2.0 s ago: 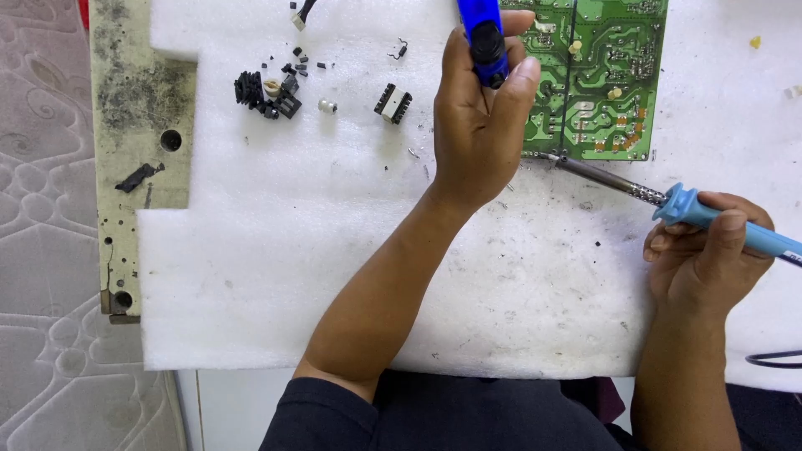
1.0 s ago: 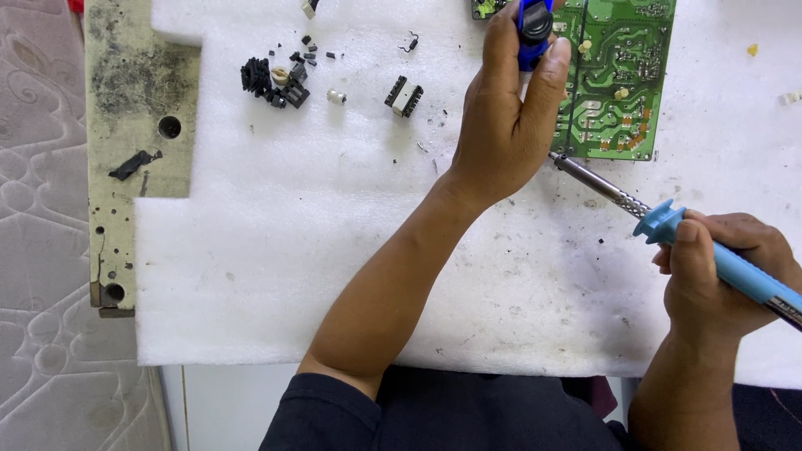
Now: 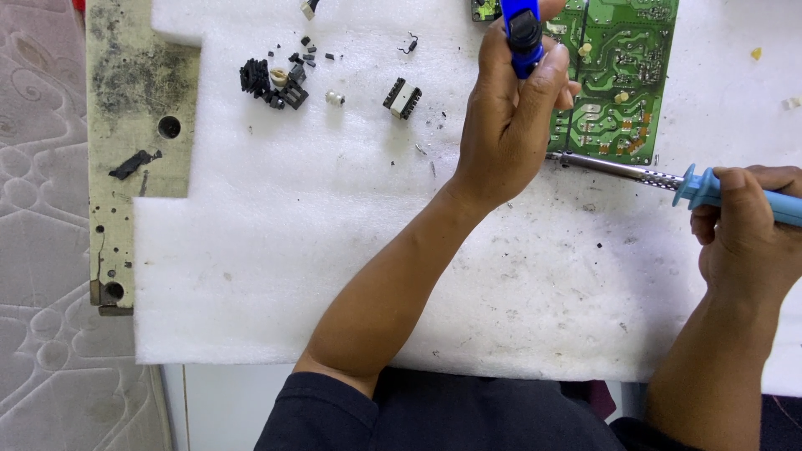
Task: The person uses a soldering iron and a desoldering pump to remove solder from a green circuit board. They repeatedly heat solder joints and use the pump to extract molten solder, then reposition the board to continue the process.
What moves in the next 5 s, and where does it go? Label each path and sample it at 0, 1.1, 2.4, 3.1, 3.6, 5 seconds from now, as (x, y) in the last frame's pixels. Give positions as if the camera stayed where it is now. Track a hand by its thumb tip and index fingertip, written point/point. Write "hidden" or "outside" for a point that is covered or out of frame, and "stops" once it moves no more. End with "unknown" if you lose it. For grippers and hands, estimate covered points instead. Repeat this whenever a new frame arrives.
blue and silver desoldering pump: (525, 45) (456, 62) (501, 59) (504, 58) (465, 30) (448, 31)
soldering iron with light blue handle: (695, 188) (705, 223) (653, 248) (654, 248) (785, 142) (713, 83)
left hand: (554, 60)/(555, 10) (448, 29)/(498, 52) (526, 58)/(542, 26) (529, 60)/(545, 25) (487, 29)/(496, 17) (465, 17)/outside
right hand: (730, 172)/(744, 190) (734, 236)/(739, 225) (668, 259)/(693, 259) (670, 259)/(697, 259) outside (765, 58)/(762, 64)

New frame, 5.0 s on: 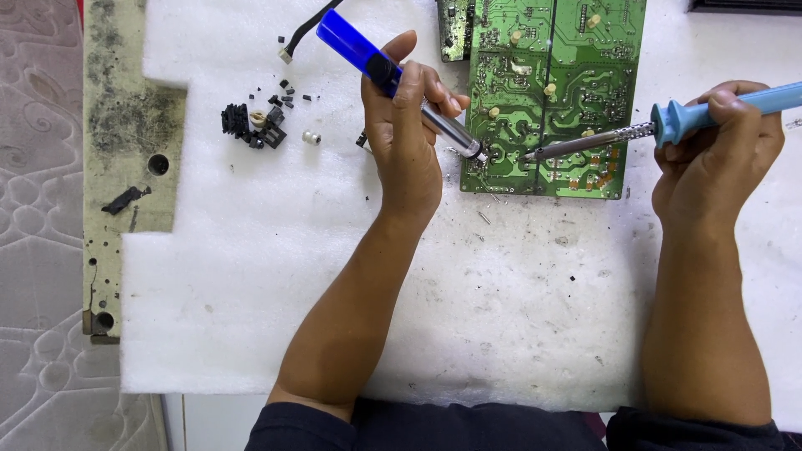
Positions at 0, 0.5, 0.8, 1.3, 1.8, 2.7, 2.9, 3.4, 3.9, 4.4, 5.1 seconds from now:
blue and silver desoldering pump: (399, 85) (399, 84) (400, 84) (409, 85) (425, 88) (436, 89) (437, 89) (440, 80) (433, 79) (426, 79) (438, 92)
soldering iron with light blue handle: (670, 123) (674, 123) (672, 124) (677, 136) (666, 156) (668, 153) (662, 159) (652, 171) (669, 151) (676, 140) (674, 138)
left hand: (412, 74)/(413, 41) (414, 73)/(412, 39) (414, 73)/(414, 38) (436, 83)/(433, 44) (450, 89)/(456, 50) (460, 93)/(465, 52) (460, 93)/(468, 53) (465, 87)/(472, 60) (458, 87)/(460, 56) (449, 81)/(447, 34) (458, 93)/(460, 45)
right hand: (717, 100)/(715, 106) (722, 101)/(717, 106) (719, 102)/(716, 106) (716, 109)/(723, 116) (718, 137)/(723, 137) (722, 131)/(722, 131) (714, 141)/(719, 137) (702, 160)/(707, 155) (717, 134)/(722, 132) (718, 120)/(721, 120) (716, 125)/(718, 119)

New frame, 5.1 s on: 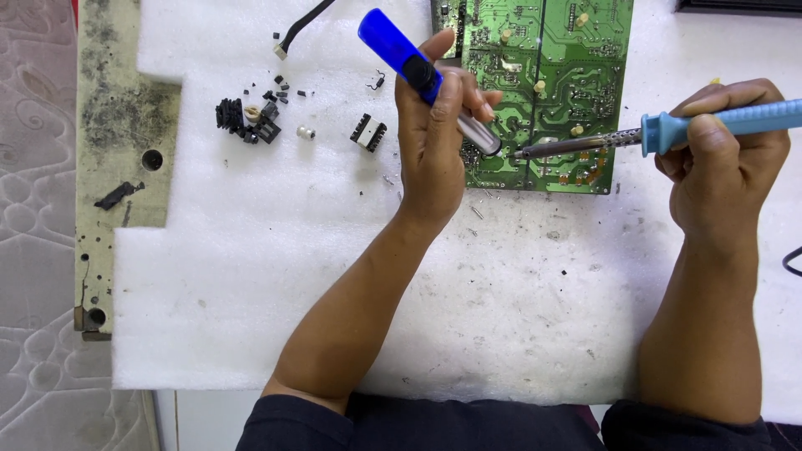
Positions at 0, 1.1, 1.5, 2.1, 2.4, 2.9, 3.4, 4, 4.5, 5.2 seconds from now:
blue and silver desoldering pump: (429, 85) (492, 101) (406, 109) (347, 100) (359, 98) (384, 85) (390, 86) (391, 86) (393, 85) (418, 78)
soldering iron with light blue handle: (659, 133) (756, 97) (696, 111) (669, 117) (667, 116) (660, 119) stops
left hand: (448, 85)/(450, 40) (525, 123)/(521, 76) (340, 115)/(446, 143) (317, 65)/(328, 13) (322, 65)/(360, 36) (392, 73)/(401, 44) (408, 78)/(413, 49) (409, 78)/(414, 49) (416, 79)/(417, 50) (434, 78)/(430, 29)
right hand: (698, 120)/(700, 114) outside/(787, 88) (747, 92)/(732, 99) (717, 93)/(707, 103) (714, 94)/(700, 104) (707, 98)/(694, 105) (699, 101)/(688, 105) (702, 98)/(688, 105) (699, 97)/(689, 105) (694, 93)/(690, 100)

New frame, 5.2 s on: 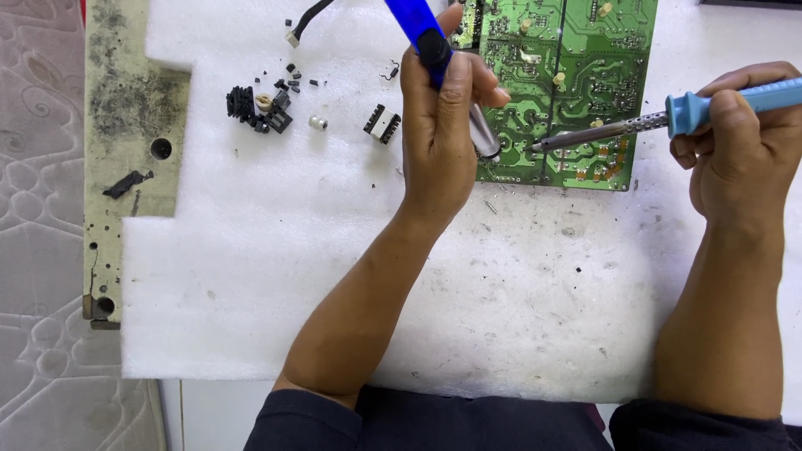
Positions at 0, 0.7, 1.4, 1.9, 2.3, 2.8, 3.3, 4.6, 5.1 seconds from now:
blue and silver desoldering pump: (440, 68) (450, 80) (453, 84) (456, 83) (456, 84) (457, 83) (456, 83) (448, 79) (454, 81)
soldering iron with light blue handle: (684, 115) (681, 112) (683, 119) (684, 121) (685, 120) (689, 127) stops
left hand: (458, 68)/(455, 16) (473, 83)/(465, 31) (477, 88)/(471, 38) (483, 90)/(471, 36) (482, 90)/(471, 34) (484, 90)/(472, 36) (485, 91)/(470, 34) (465, 84)/(463, 38) (474, 86)/(469, 35)
right hand: (722, 88)/(718, 94) (715, 86)/(709, 93) (718, 106)/(710, 100) (721, 110)/(709, 102) (720, 110)/(707, 101) (725, 128)/(705, 113) (723, 131)/(704, 115) (720, 118)/(700, 109) (728, 122)/(706, 112)

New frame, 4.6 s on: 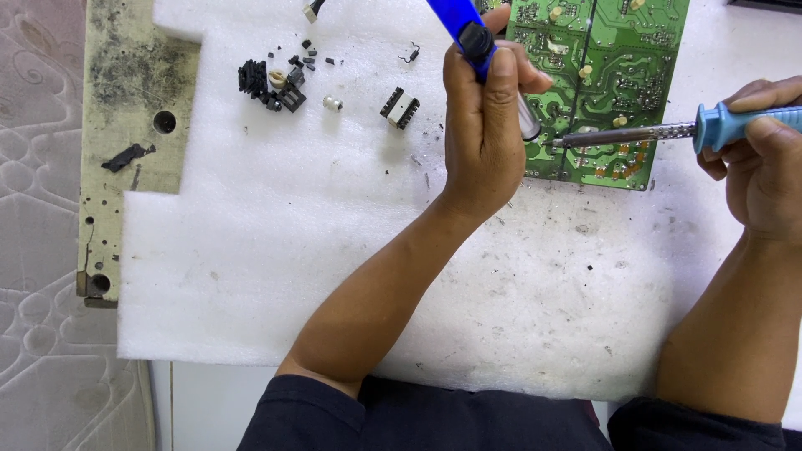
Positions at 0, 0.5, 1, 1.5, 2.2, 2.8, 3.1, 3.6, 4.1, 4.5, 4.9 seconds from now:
blue and silver desoldering pump: (482, 60) (488, 63) (546, 69) (422, 74) (408, 69) (435, 60) (440, 58) (438, 57) (457, 40) (462, 58) (484, 60)
soldering iron with light blue handle: (713, 128) (714, 131) (765, 105) (711, 118) (716, 116) (709, 118) stops
left hand: (502, 67)/(502, 17) (511, 69)/(508, 15) (576, 93)/(582, 47) (385, 13)/(450, 81) (373, 28)/(415, 8) (434, 34)/(448, 16) (455, 39)/(459, 17) (456, 41)/(462, 18) (483, 39)/(477, 0) (481, 51)/(483, 24) (508, 64)/(503, 16)
right hand: (748, 119)/(728, 109) (754, 124)/(732, 113) outside/(774, 119) (756, 100)/(737, 102) (765, 96)/(742, 102) (757, 98)/(735, 101) (756, 97)/(734, 102) (754, 97)/(733, 102) (744, 104)/(733, 97) (747, 109)/(730, 101) (746, 113)/(727, 106)

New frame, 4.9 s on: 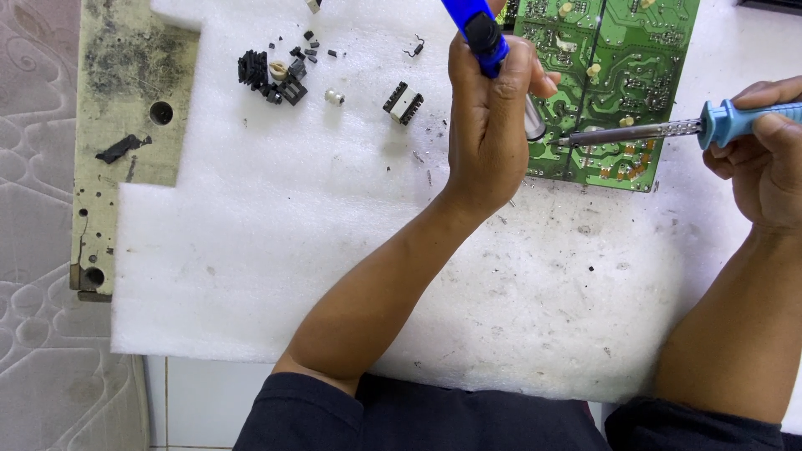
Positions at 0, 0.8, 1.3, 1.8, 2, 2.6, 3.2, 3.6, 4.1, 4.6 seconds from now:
blue and silver desoldering pump: (493, 55) (532, 58) (436, 71) (414, 64) (417, 61) (442, 50) stops
soldering iron with light blue handle: (717, 124) (771, 116) (710, 121) (697, 120) (700, 117) (690, 117) (688, 118) (689, 122) (699, 117) (689, 120)
left hand: (518, 61)/(514, 11) (561, 75)/(564, 21) (383, 15)/(459, 108) (388, 14)/(408, 27) (379, 16)/(434, 10) (439, 22)/(466, 10) (450, 26)/(475, 12) (456, 27)/(478, 13) stops
right hand: (754, 116)/(735, 108) outside/(796, 104) (763, 105)/(739, 103) (750, 102)/(727, 103) (762, 94)/(728, 103) (751, 89)/(713, 106) (750, 90)/(715, 106) (747, 97)/(716, 111) (761, 92)/(727, 107) (750, 92)/(717, 111)

